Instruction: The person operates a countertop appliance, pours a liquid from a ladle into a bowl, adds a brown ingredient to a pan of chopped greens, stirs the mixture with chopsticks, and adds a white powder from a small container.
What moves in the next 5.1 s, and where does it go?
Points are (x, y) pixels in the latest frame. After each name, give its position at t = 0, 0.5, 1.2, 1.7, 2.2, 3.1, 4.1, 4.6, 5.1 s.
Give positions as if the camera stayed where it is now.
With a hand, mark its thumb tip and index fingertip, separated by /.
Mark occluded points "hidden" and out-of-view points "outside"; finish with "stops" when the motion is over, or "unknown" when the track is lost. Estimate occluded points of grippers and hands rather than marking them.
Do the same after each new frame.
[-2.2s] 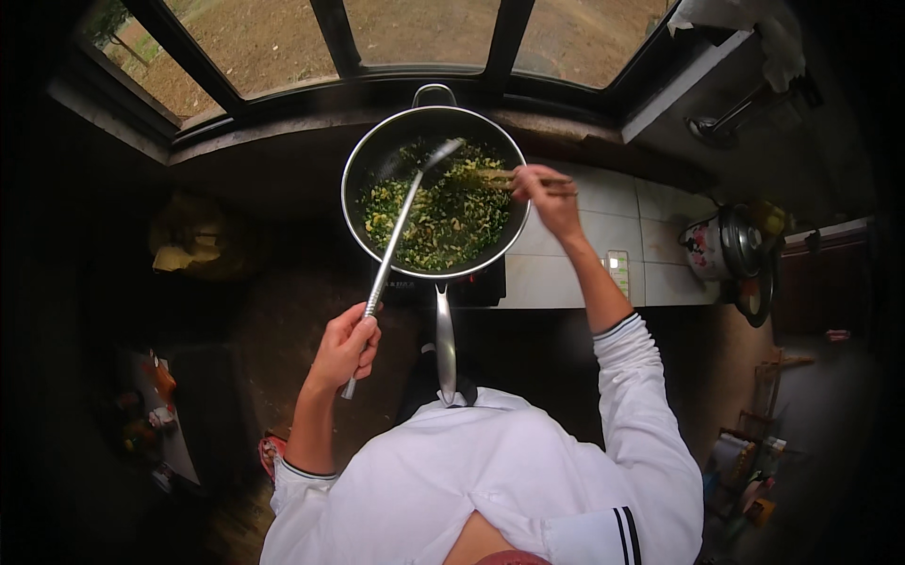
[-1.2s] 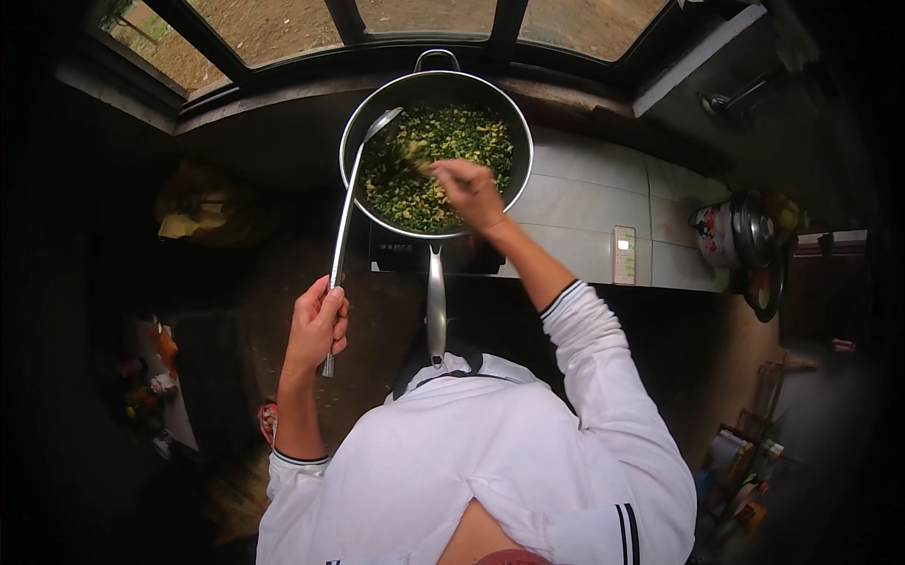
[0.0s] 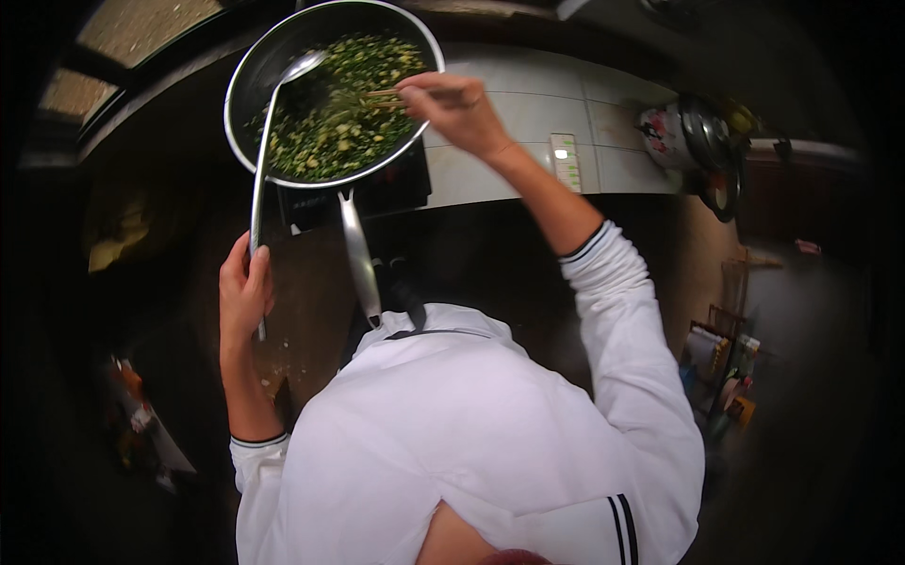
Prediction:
long steel ladle: (262, 162) (275, 155) (276, 183) stops
pair of wooden chopsticks: (403, 96) (365, 148) (381, 153) hidden hidden hidden hidden hidden hidden
pink jar lid: hidden hidden (135, 424) (135, 424) (139, 421) (164, 441) stops
left hand: (267, 248)/(270, 235) (275, 244)/(257, 217) (233, 380)/(230, 375) (184, 435)/(176, 450) (151, 410)/(135, 415) (173, 433)/(162, 437) (172, 432)/(160, 434) (171, 430)/(158, 433) (153, 407)/(156, 399)
right hand: (403, 100)/(399, 95) (385, 173)/(367, 149) (282, 218)/(289, 209) (157, 398)/(154, 399) (137, 399)/(138, 397) (142, 405)/(145, 397) (144, 408)/(149, 407) stops

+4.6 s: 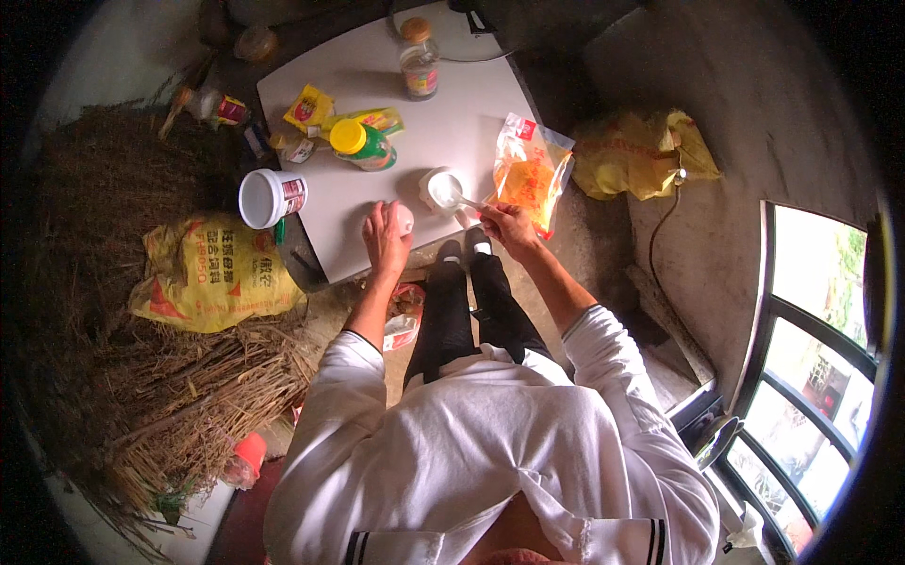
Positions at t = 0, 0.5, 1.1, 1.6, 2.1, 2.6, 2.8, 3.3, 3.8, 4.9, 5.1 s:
small white seasoning jar: (443, 189) (441, 190) (498, 238) (636, 408) (677, 441) (706, 429) (702, 439) (686, 451) (688, 449) (694, 461) (693, 463)
small white spoon: (465, 201) (467, 200) (542, 263) (657, 448) (686, 494) (706, 477) (707, 469) (705, 461) (710, 457) (703, 480) (701, 479)
left hand: (408, 233)/(396, 203) (462, 212)/(472, 216) (480, 264)/(476, 276) (622, 407)/(607, 411) (677, 440)/(666, 442) (704, 436)/(694, 439) (697, 447)/(686, 450) (676, 459)/(665, 464) (679, 458)/(667, 463) (687, 466)/(675, 467) (686, 468)/(676, 466)
right hand: (483, 206)/(479, 212) (486, 206)/(484, 215) (559, 275)/(551, 277) (652, 461)/(646, 461) (677, 505)/(674, 503) (700, 485)/(697, 484) (704, 477)/(701, 476) (704, 469)/(699, 469) (708, 462)/(704, 461) (696, 490)/(694, 489) (695, 486)/(694, 486)

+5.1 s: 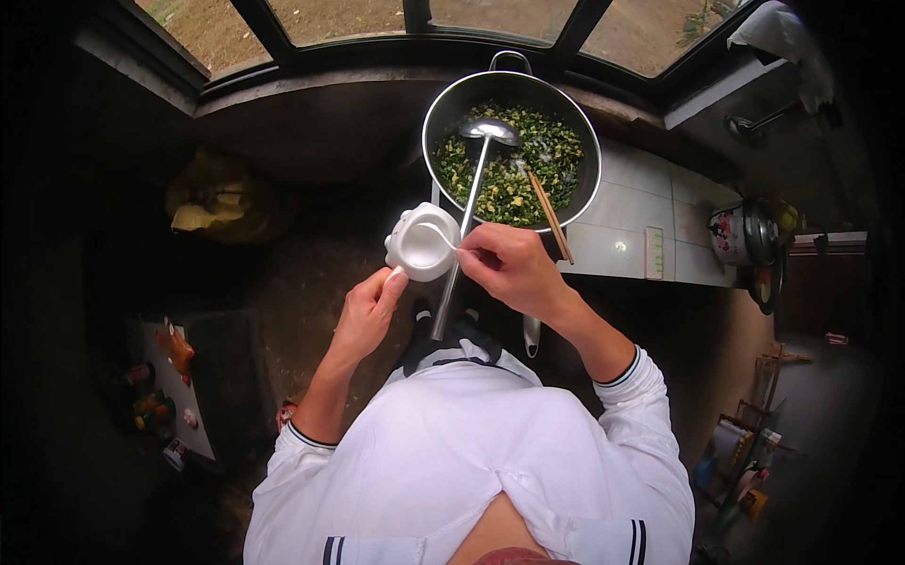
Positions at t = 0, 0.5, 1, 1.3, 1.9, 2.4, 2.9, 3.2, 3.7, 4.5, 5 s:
small white seasoning jar: (424, 242) (426, 246) (434, 242) (434, 240) (405, 245) (401, 244) (404, 253) (407, 254) (418, 262) (424, 265) (410, 272)
small white spoon: (443, 236) (449, 237) (456, 238) (467, 230) (534, 173) (547, 186) (438, 249) (439, 243) (441, 248) (514, 192) (544, 168)
left hand: (402, 275)/(397, 297) (404, 275)/(395, 298) (412, 270)/(403, 294) (410, 266)/(404, 290) (385, 272)/(382, 299) (378, 274)/(376, 300) (377, 282)/(371, 306) (382, 284)/(377, 305) (394, 292)/(386, 312) (399, 297)/(395, 324) (387, 306)/(390, 331)
right hand: (463, 256)/(467, 254) (478, 240)/(479, 253) (494, 247)/(493, 257) (520, 225)/(518, 239) (558, 184)/(556, 192) (569, 200)/(566, 209) (464, 265)/(468, 273) (452, 271)/(458, 271) (462, 265)/(465, 274) (570, 216)/(563, 227) (585, 190)/(577, 199)

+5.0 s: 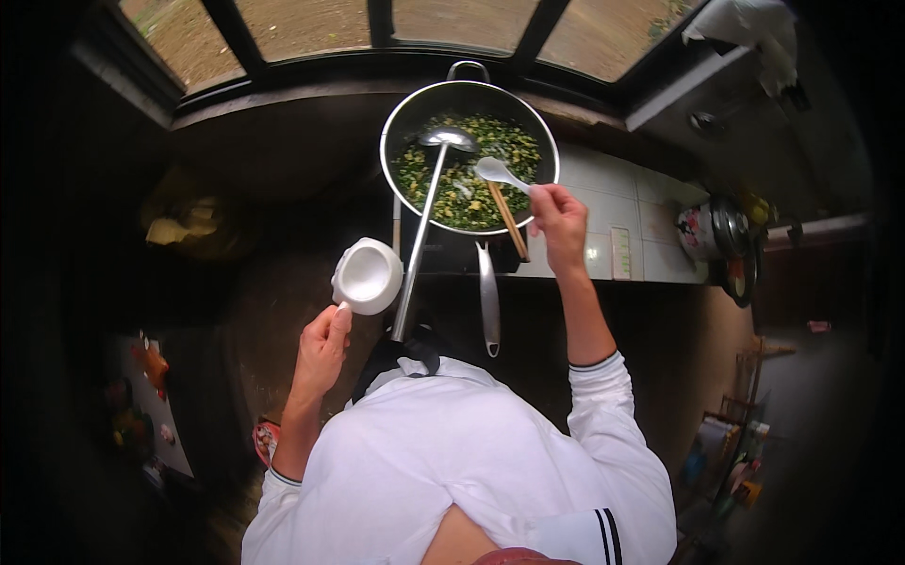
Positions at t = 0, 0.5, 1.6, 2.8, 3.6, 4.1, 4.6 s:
small white seasoning jar: (368, 277) (302, 313) (160, 407) (166, 411) hidden hidden hidden
small white spoon: (502, 174) (370, 275) (143, 403) (143, 403) hidden hidden hidden
clear bag of orange seasoning: (153, 363) (153, 363) (153, 363) (165, 360) (168, 273) (304, 248) (305, 200)
left hand: (345, 309)/(349, 334) (292, 339)/(304, 361) (163, 412)/(170, 407) (164, 372)/(171, 378) (148, 306)/(156, 303) (254, 283)/(262, 263) (295, 267)/(301, 240)
right hand: (536, 188)/(529, 197) (323, 305)/(332, 309) (199, 336)/(211, 333) (217, 347)/(226, 345) (223, 326)/(240, 274) (318, 319)/(335, 257) (317, 276)/(342, 224)

